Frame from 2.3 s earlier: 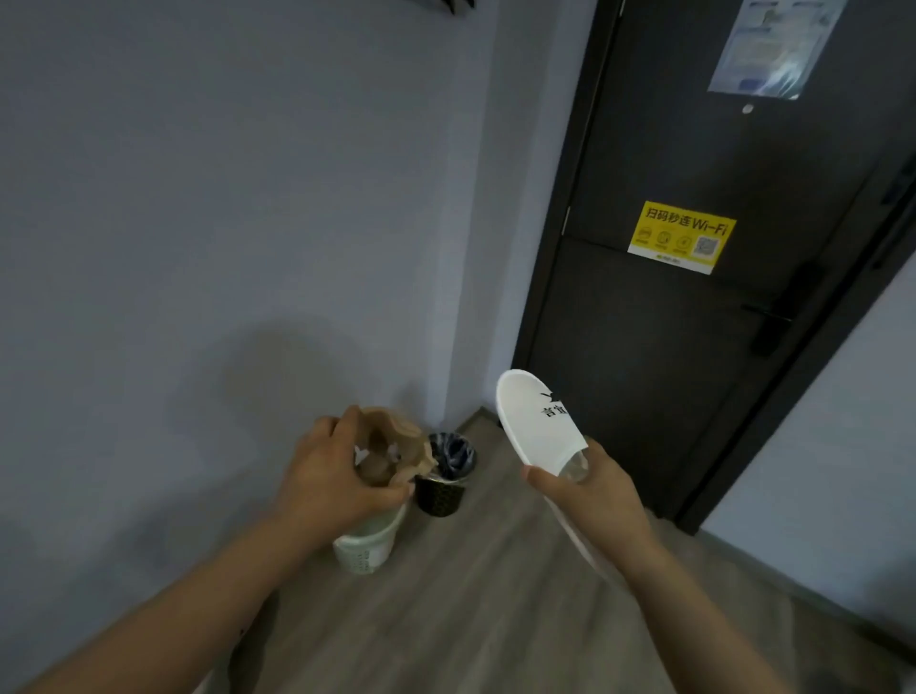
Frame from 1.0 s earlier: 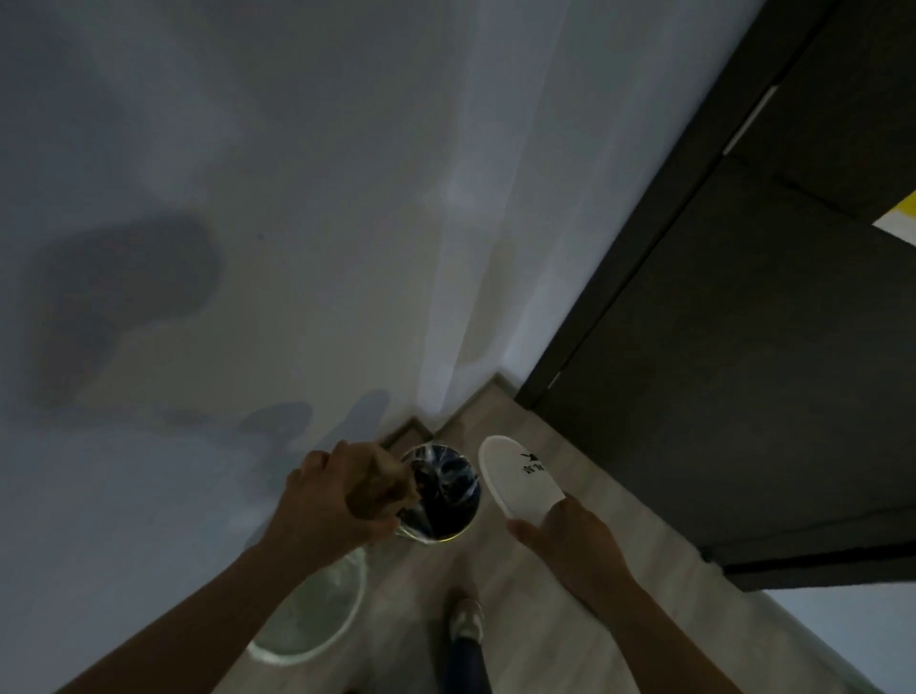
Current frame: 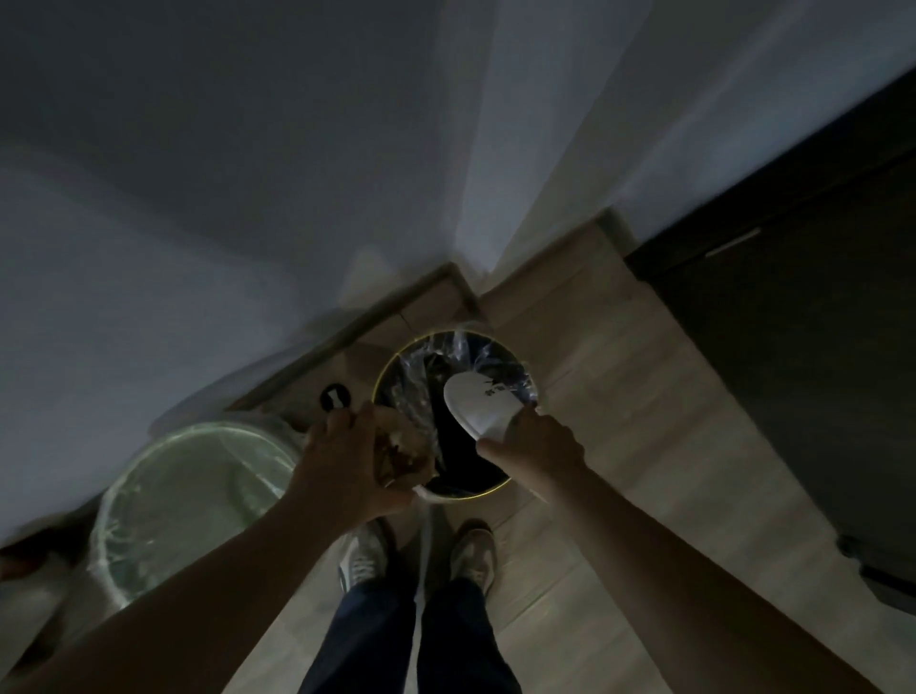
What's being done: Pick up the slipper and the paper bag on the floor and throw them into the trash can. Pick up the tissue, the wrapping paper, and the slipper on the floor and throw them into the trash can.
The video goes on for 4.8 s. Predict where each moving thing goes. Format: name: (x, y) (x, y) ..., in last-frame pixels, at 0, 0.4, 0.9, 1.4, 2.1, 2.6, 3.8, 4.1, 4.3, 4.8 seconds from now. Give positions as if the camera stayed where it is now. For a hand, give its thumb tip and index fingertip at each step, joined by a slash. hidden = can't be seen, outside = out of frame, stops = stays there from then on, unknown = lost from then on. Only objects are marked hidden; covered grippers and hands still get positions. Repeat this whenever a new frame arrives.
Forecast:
white disposable slipper: (487, 408) (460, 392) (462, 430) (470, 440) (470, 440) (470, 440) hidden hidden hidden hidden
brown paper cup holder: (401, 451) (394, 435) (394, 437) (451, 403) (445, 394) (445, 394) hidden hidden hidden hidden
left hand: (416, 494)/(374, 399) (406, 470)/(376, 390) (404, 466)/(377, 407) (466, 430)/(433, 365) (435, 434)/(415, 387) (187, 603)/(143, 241) unknown
right hand: (474, 443)/(512, 432) (440, 410)/(482, 404) (453, 428)/(466, 393) (504, 431)/(514, 400) (527, 458)/(536, 411) (785, 593)/(755, 305) unknown

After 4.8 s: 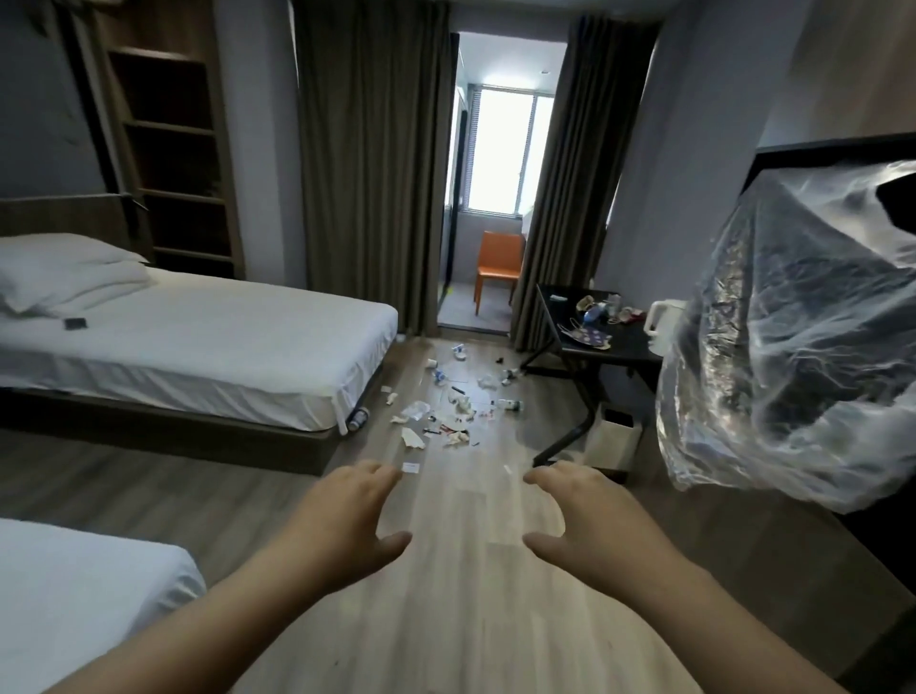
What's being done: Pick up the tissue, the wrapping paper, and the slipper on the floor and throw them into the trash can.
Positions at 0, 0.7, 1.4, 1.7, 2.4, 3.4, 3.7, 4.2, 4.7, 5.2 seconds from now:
clear plastic strip: hidden (506, 470) (506, 470) (506, 470) (506, 470) hidden hidden (504, 466) (493, 461) (476, 448)
left hand: (420, 529)/(410, 469) (387, 384)/(384, 367) (427, 341)/(427, 333) (450, 327)/(449, 322) (465, 325)/(464, 323) (466, 425)/(465, 423) (465, 443)/(465, 440) (468, 445)/(468, 442) (461, 443)/(461, 440) (448, 441)/(447, 438)
right hand: (516, 523)/(514, 462) (446, 388)/(450, 371) (469, 354)/(475, 347) (490, 339)/(494, 332) (496, 337)/(498, 340) (494, 438)/(495, 437) (494, 452)/(494, 446) (502, 462)/(505, 458) (493, 459)/(492, 455) (478, 448)/(475, 443)

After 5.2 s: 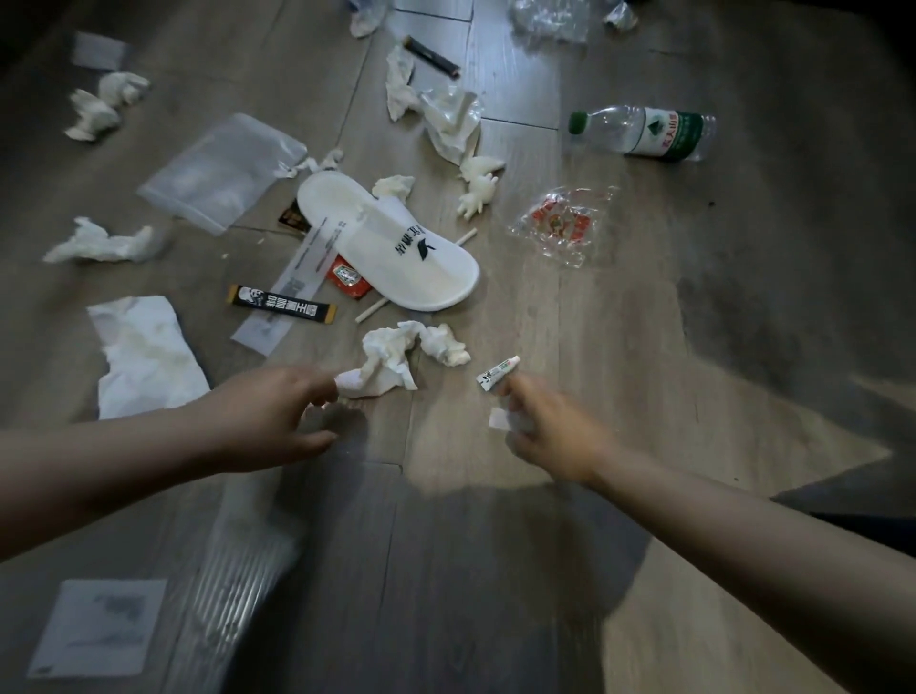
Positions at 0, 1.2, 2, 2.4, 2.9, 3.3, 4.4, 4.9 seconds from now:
crumpled white tissue: (399, 356) (375, 364) (448, 431) (458, 429) (456, 440) (431, 359) (418, 363) (506, 393)
small toothpaste tube: (497, 373) (424, 415) hidden hidden (473, 468) stops
clear plastic strip: (505, 419) (462, 423) hidden hidden hidden (452, 446) stops
left hand: (343, 434)/(347, 395) (256, 427)/(248, 398) (266, 444)/(260, 411) (272, 443)/(266, 411) (281, 433)/(269, 409) (270, 435)/(258, 414) (270, 421)/(258, 405) (290, 426)/(282, 405)
right hand: (520, 432)/(504, 397) (350, 388)/(376, 321) (449, 467)/(428, 386) (444, 446)/(461, 377) (473, 441)/(467, 416) (425, 377)/(438, 348) (400, 357)/(439, 322) (481, 414)/(504, 338)

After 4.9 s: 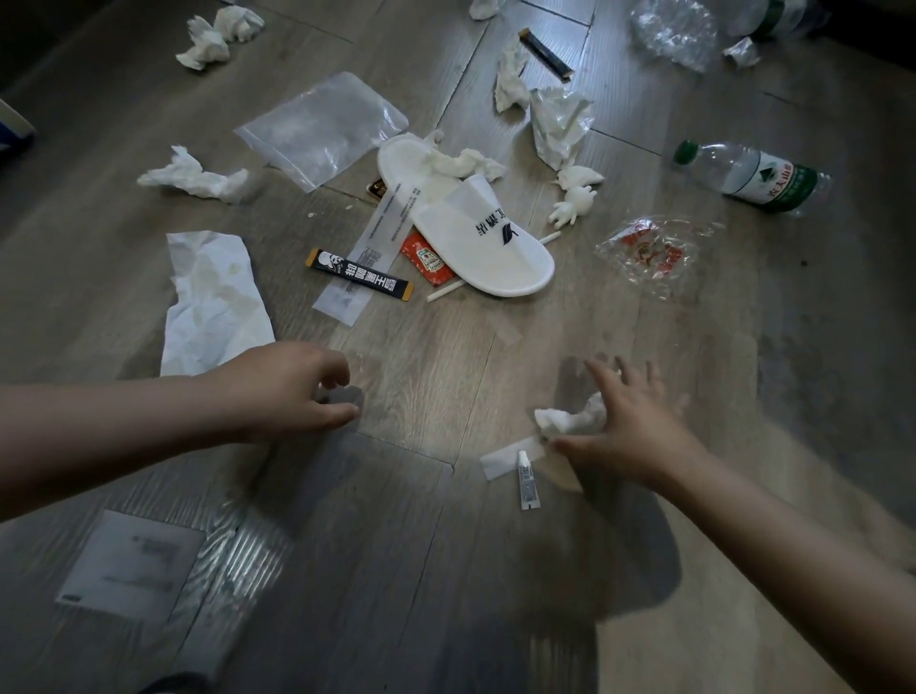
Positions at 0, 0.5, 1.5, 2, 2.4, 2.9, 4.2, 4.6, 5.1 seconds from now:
crumpled white tissue: (575, 418) (601, 448) (601, 448) (601, 448) (601, 448) (608, 415) (549, 421) (387, 431) (352, 432)
small toothpaste tube: (527, 481) (527, 458) (522, 395) (519, 366) (622, 413) hidden (565, 484) (434, 503) (385, 504)
clear plastic strip: (508, 458) (502, 462) (497, 317) (501, 323) (591, 353) hidden hidden (378, 483) hidden
left hand: (361, 406)/(352, 380) (367, 409)/(355, 382) (351, 398)/(341, 371) (345, 391)/(336, 368) (359, 397)/(348, 369) (372, 408)/(365, 383) (319, 425)/(306, 401) (150, 564)/(166, 481) (166, 544)/(150, 523)
right hand: (550, 435)/(583, 361) (517, 466)/(527, 425) (518, 323)/(524, 328) (503, 321)/(518, 332) (602, 381)/(608, 391) (601, 430)/(616, 388) (535, 419)/(555, 446) (364, 436)/(402, 457) (326, 438)/(373, 462)

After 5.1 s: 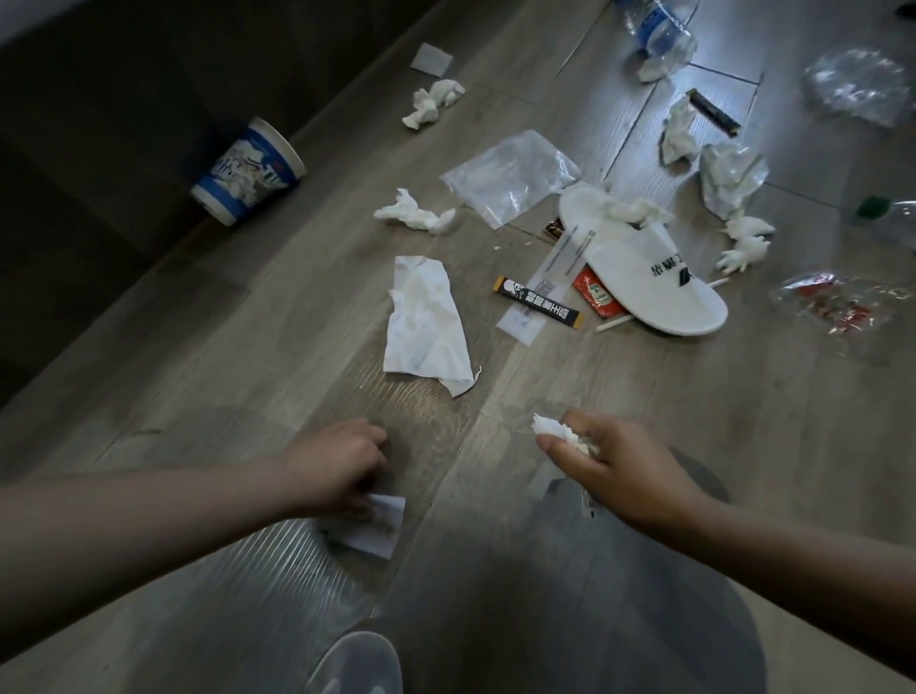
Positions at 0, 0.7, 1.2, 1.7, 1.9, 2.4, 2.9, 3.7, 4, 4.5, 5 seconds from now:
crumpled white tissue: (561, 434) (642, 409) (684, 388) (694, 394) (700, 383) (712, 405) (735, 413) (624, 381) (632, 389) (641, 392) (672, 399)
small toothpaste tube: (590, 501) (660, 479) (696, 455) (706, 462) (710, 453) (724, 474) (749, 489) (646, 452) (652, 459) (664, 465) (694, 471)
square translucent packet: (368, 524) (487, 340) (502, 378) hidden hidden hidden hidden hidden hidden hidden hidden
large flat white tissue: (428, 325) (447, 278) (471, 300) (471, 300) (471, 300) (471, 300) (471, 300) (471, 300) (471, 300) (482, 269) (469, 261)
black and orange stick sachet: (538, 302) (538, 302) (524, 285) (538, 287) (538, 287) (543, 289) (530, 278) (530, 278) hidden hidden hidden
red ketchup packet: (598, 293) (598, 293) (606, 288) (593, 309) (599, 311) (617, 317) stops
white straw: (615, 322) (615, 322) (615, 322) (615, 322) (615, 322) (615, 322) (613, 335) (486, 377) (416, 347) (523, 292) (530, 259)
long translucent wrapper: (550, 280) (550, 280) (573, 252) (572, 261) (574, 255) (578, 263) (568, 238) stops
left hand: (382, 503)/(370, 483) (506, 384)/(482, 286) (607, 362)/(625, 302) (596, 369)/(585, 335) (626, 333)/(601, 320) (583, 362)/(563, 358) (604, 337)/(584, 323) (431, 423)/(406, 419) (354, 406)/(327, 404) (478, 352)/(456, 349) (501, 329)/(485, 333)
right hand: (543, 435)/(573, 463) (626, 409)/(655, 446) (672, 385)/(687, 422) (679, 392)/(701, 429) (685, 379)/(706, 421) (696, 398)/(727, 442) (716, 408)/(743, 455) (599, 378)/(626, 413) (607, 387)/(643, 418) (623, 391)/(658, 427) (657, 396)/(676, 433)

